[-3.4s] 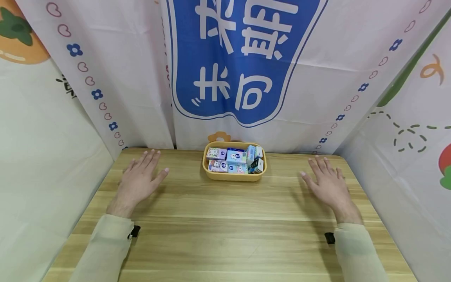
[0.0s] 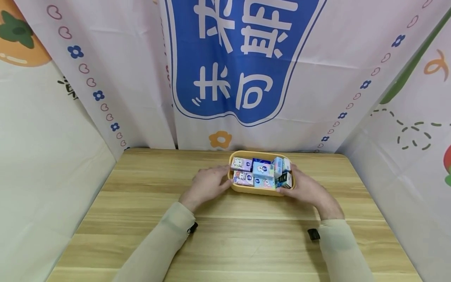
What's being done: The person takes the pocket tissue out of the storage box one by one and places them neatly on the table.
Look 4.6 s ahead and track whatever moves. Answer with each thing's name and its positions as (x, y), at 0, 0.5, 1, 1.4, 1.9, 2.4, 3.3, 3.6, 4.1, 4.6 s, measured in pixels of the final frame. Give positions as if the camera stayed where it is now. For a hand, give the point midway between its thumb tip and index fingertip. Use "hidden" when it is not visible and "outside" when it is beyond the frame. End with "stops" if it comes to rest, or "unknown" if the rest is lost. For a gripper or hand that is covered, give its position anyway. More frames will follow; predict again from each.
light blue tissue pack: (264, 169) (264, 169) (264, 169) (264, 169) (265, 171) (255, 167) (210, 160) (193, 158) (173, 159) (165, 169)
left hand: (226, 173) (231, 170) (247, 169) (258, 169) (264, 172) (253, 168) (207, 158) (191, 156) (171, 157) (163, 168)

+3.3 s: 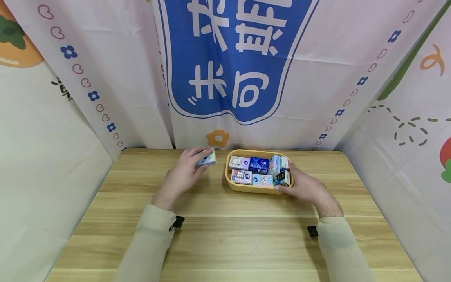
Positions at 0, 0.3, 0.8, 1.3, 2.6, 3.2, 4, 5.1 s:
light blue tissue pack: (206, 159) (190, 157) (170, 159) (162, 169) (161, 173) (157, 170) (152, 166) (151, 167)
left hand: (204, 157) (187, 155) (168, 157) (160, 168) (163, 173) (156, 170) (156, 169) (179, 163)

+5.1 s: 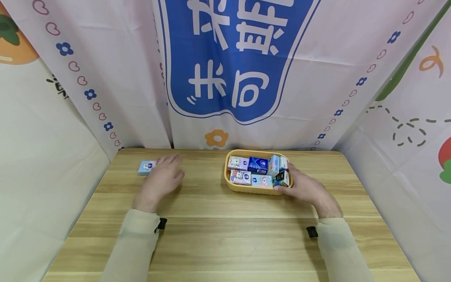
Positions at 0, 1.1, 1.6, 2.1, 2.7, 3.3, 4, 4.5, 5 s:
lavender tissue pack: (238, 163) (238, 163) (238, 163) (238, 163) (244, 163) (244, 163) (240, 158) (230, 157) (216, 158)
left hand: (178, 163) (218, 168) (233, 167) (239, 165) (240, 166) (240, 165) (238, 158) (229, 156) (216, 155)

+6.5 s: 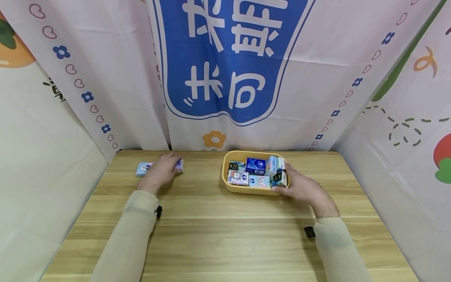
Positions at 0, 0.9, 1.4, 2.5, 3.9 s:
lavender tissue pack: (176, 164) (172, 168) hidden (166, 167) (166, 167)
left hand: (177, 163) (173, 166) (185, 163) (224, 167) (240, 179)

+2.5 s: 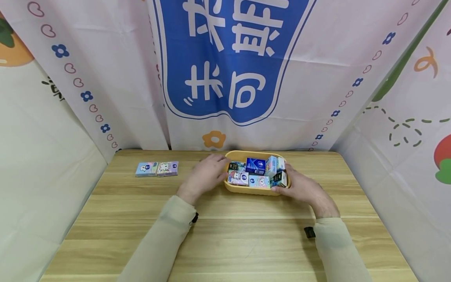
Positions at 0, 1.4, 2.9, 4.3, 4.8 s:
pink tissue pack: (238, 178) (241, 178) (227, 167) (200, 164) (195, 164)
left hand: (224, 167) (240, 179) (225, 169) (200, 163) (194, 163)

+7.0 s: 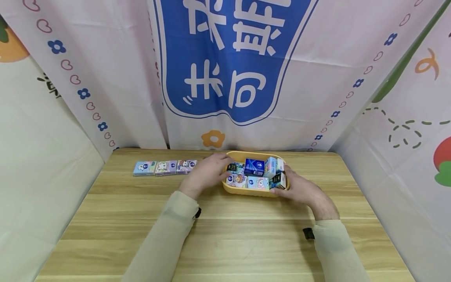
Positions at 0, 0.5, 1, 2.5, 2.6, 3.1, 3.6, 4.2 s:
dark blue tissue pack: (254, 166) (254, 166) (257, 167) (244, 163) (242, 162) (231, 159) (221, 158) (212, 159)
left hand: (227, 167) (242, 169) (253, 168) (241, 161) (239, 160) (229, 158) (218, 155) (210, 155)

